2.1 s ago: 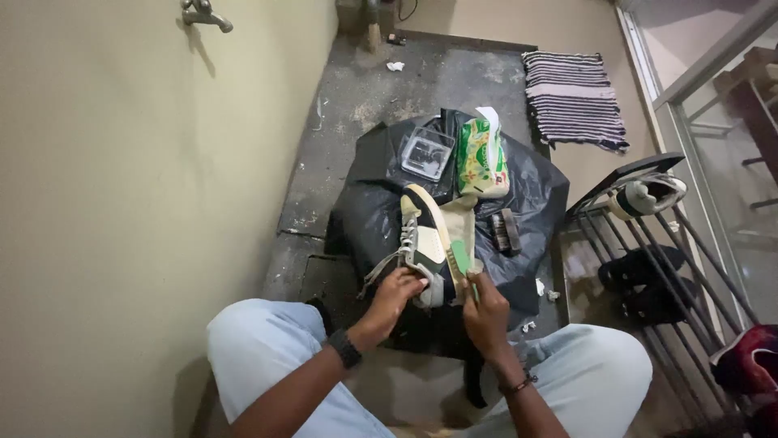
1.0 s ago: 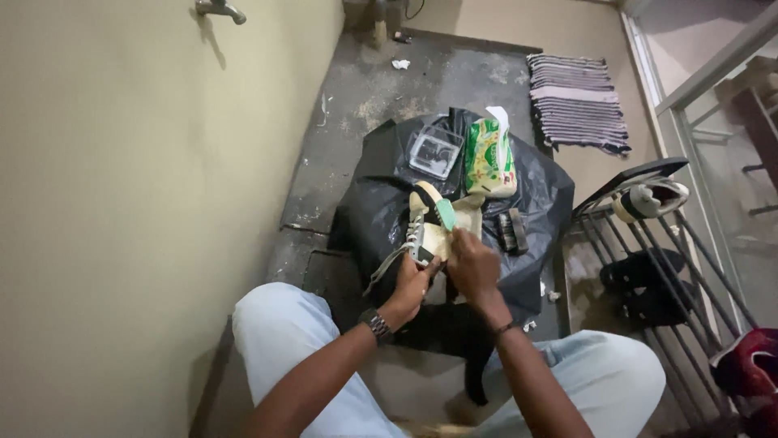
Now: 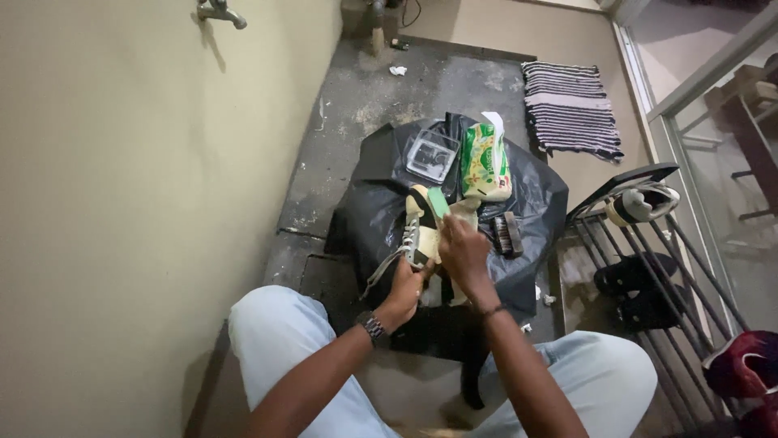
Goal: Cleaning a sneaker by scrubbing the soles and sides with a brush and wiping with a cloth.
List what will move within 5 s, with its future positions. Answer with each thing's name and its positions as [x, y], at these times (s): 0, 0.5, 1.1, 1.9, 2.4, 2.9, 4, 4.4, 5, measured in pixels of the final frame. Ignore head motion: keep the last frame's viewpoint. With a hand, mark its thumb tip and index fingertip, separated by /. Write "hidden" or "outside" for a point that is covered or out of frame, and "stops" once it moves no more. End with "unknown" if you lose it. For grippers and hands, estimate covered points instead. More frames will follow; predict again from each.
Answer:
green scrub brush: [440, 206] [464, 291] [413, 181] [445, 252] [430, 218] [432, 266] [445, 279] [422, 237] [460, 273]
left hand: [445, 255]/[433, 241] [431, 259]/[424, 243] [432, 253]/[428, 248] [427, 253]/[425, 248] [427, 260]/[427, 250] [424, 263]/[419, 254] [418, 249]/[428, 245] [408, 244]/[433, 245] [419, 248]/[429, 240]
right hand: [441, 228]/[440, 221] [470, 321]/[468, 309] [422, 193]/[425, 193] [456, 287]/[449, 265] [437, 244]/[434, 228] [444, 300]/[438, 282] [457, 306]/[450, 293] [428, 260]/[426, 250] [470, 299]/[465, 289]

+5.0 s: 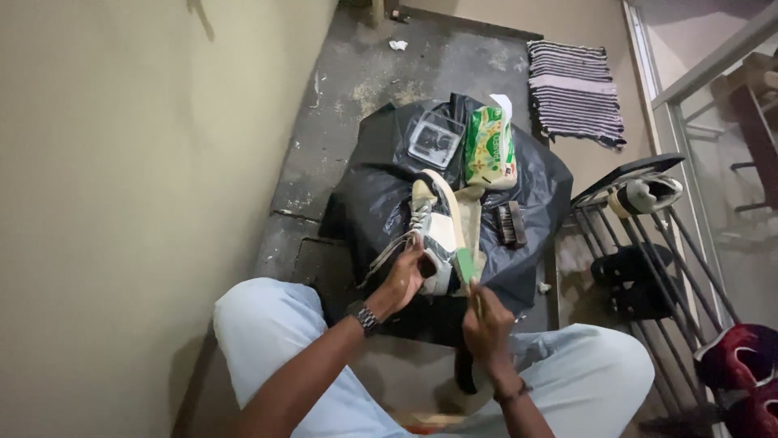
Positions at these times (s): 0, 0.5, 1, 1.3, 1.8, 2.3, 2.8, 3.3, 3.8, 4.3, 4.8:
black and cream sneaker: [436, 231] [436, 232] [437, 232] [438, 233] [436, 232] [440, 231] [434, 225] [453, 245] stops
green scrub brush: [466, 268] [467, 293] [456, 212] [430, 171] [439, 210] [438, 182] [480, 178] [511, 207] [483, 208] [484, 213] [483, 218]
left hand: [424, 242]/[434, 232] [424, 239]/[432, 233] [432, 242]/[439, 238] [431, 274]/[441, 240] [434, 236]/[438, 238] [432, 226]/[443, 225] [431, 229]/[439, 225] [446, 226]/[433, 235] [458, 233]/[457, 232] [465, 255]/[448, 249] [469, 254]/[460, 243]
right hand: [475, 296]/[470, 285] [463, 315]/[465, 312] [460, 236]/[460, 234] [433, 197]/[438, 185] [451, 231]/[452, 233] [448, 202]/[445, 197] [486, 198]/[489, 191] [516, 224]/[522, 215] [490, 226]/[494, 212] [500, 230]/[497, 223] [504, 237]/[498, 230]

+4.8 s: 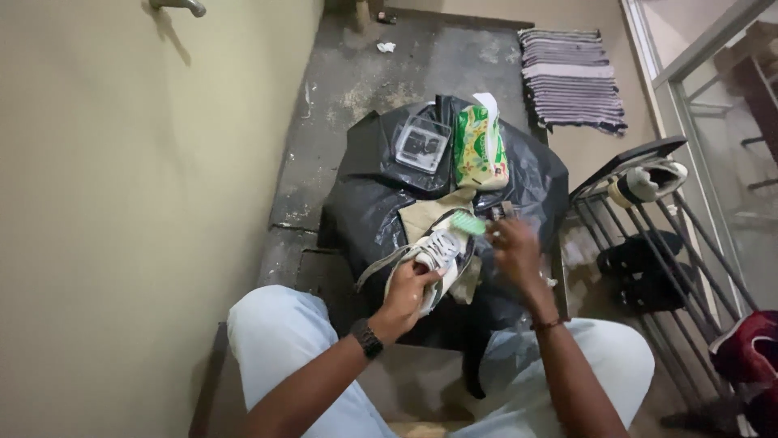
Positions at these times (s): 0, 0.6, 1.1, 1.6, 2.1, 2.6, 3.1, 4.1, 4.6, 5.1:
black and cream sneaker: [435, 258] [439, 258] [434, 257] [439, 259] [439, 255] [439, 255] [433, 256] [416, 228] [400, 212] [422, 231]
green scrub brush: [470, 225] [457, 238] [449, 241] [442, 251] [445, 244] [456, 231] [464, 221] [490, 227] [492, 217] [499, 207]
left hand: [453, 268]/[445, 255] [441, 269]/[435, 258] [441, 264]/[431, 254] [442, 264]/[434, 254] [437, 262]/[428, 253] [439, 263]/[432, 252] [441, 261]/[431, 249] [417, 256]/[406, 236] [409, 239]/[396, 222] [446, 263]/[435, 257]
right hand: [493, 243]/[486, 237] [488, 257]/[473, 239] [473, 256]/[467, 248] [467, 262]/[458, 251] [475, 254]/[464, 250] [480, 247]/[475, 245] [482, 234]/[482, 240] [503, 243]/[507, 241] [511, 239]/[510, 232] [513, 226]/[516, 225]

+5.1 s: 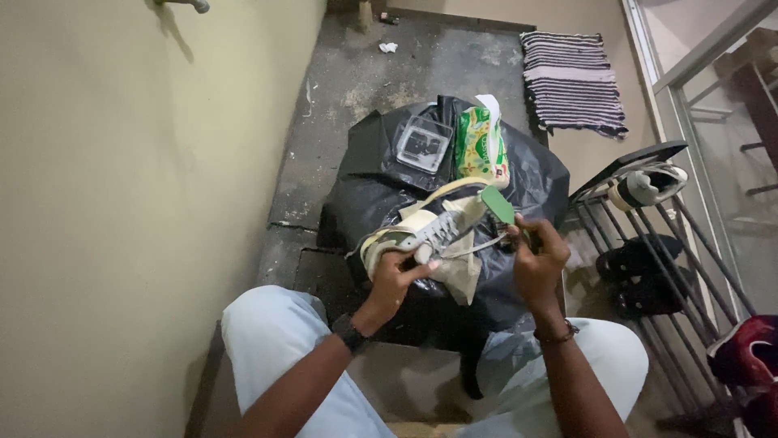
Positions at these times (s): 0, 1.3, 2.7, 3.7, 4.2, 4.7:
green scrub brush: [500, 207] [489, 215] [457, 228] [438, 246] [447, 240] [431, 247]
left hand: [446, 262]/[435, 256] [445, 267]/[441, 271] [439, 258]/[432, 269] [438, 262]/[437, 268] [441, 268]/[442, 272] [434, 269]/[435, 275]
right hand: [513, 225]/[517, 225] [515, 232]/[508, 234] [472, 245]/[472, 256] [459, 257]/[459, 270] [465, 252]/[463, 262] [450, 262]/[452, 273]

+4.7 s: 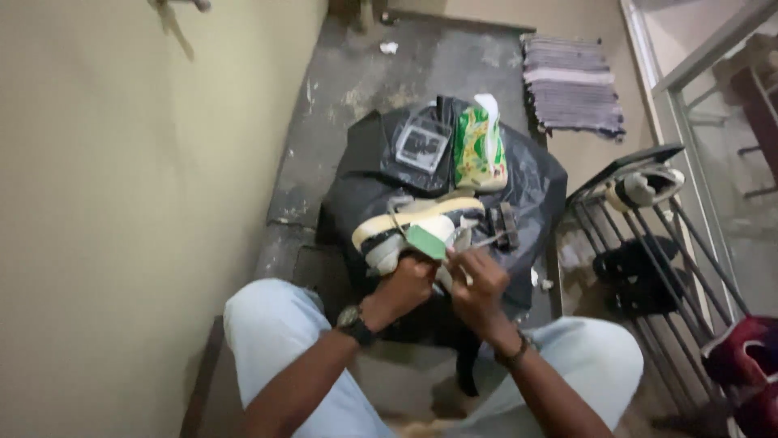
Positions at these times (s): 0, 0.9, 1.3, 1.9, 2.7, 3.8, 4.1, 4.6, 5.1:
black and cream sneaker: [413, 231] [423, 230] [437, 238] [436, 244] [424, 257] [423, 261] [421, 261] [420, 279] [419, 278]
green scrub brush: [428, 245] [422, 250] [457, 233] [501, 224] [418, 132] [445, 159] [460, 218] [464, 238] [446, 245]
left hand: [431, 267]/[432, 273] [436, 278]/[439, 274] [438, 281]/[442, 278] [423, 279]/[425, 286] [392, 272]/[408, 268] [409, 235]/[408, 247] [404, 237]/[402, 249] [422, 234]/[424, 247] [415, 221]/[410, 253]
right hand: [447, 260]/[449, 271] [443, 266]/[443, 274] [477, 243]/[476, 260] [516, 243]/[517, 245] [430, 146]/[423, 124] [458, 176]/[457, 161] [471, 237]/[475, 228] [476, 244]/[486, 243] [462, 251]/[473, 258]

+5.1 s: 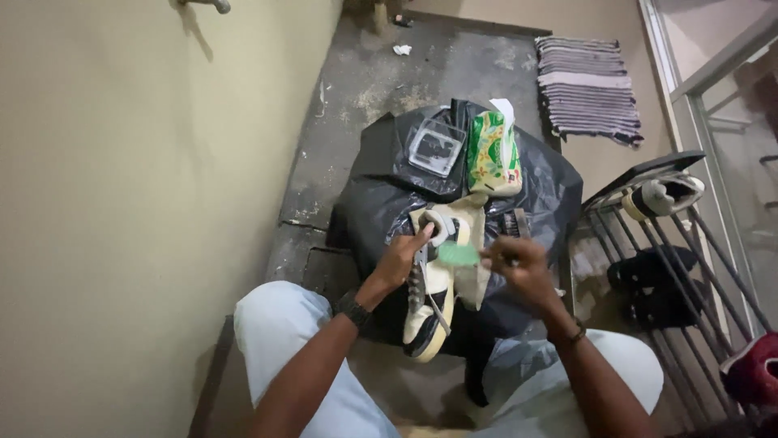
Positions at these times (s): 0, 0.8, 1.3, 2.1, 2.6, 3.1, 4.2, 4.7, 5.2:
green scrub brush: [461, 254] [471, 254] [460, 277] [456, 293] [461, 284] [471, 271] [461, 282] [449, 289] [443, 296]
left hand: [430, 228]/[424, 261] [434, 229]/[414, 262] [437, 232]/[419, 264] [437, 235]/[423, 270] [444, 237]/[425, 271] [446, 242]/[425, 272] stops
right hand: [477, 261]/[488, 269] [482, 263]/[493, 258] [470, 274]/[480, 270] [469, 273]/[469, 274] [482, 263]/[483, 253] [492, 253]/[496, 235] [481, 263]/[486, 249] [476, 267]/[473, 253] [463, 272]/[468, 257]

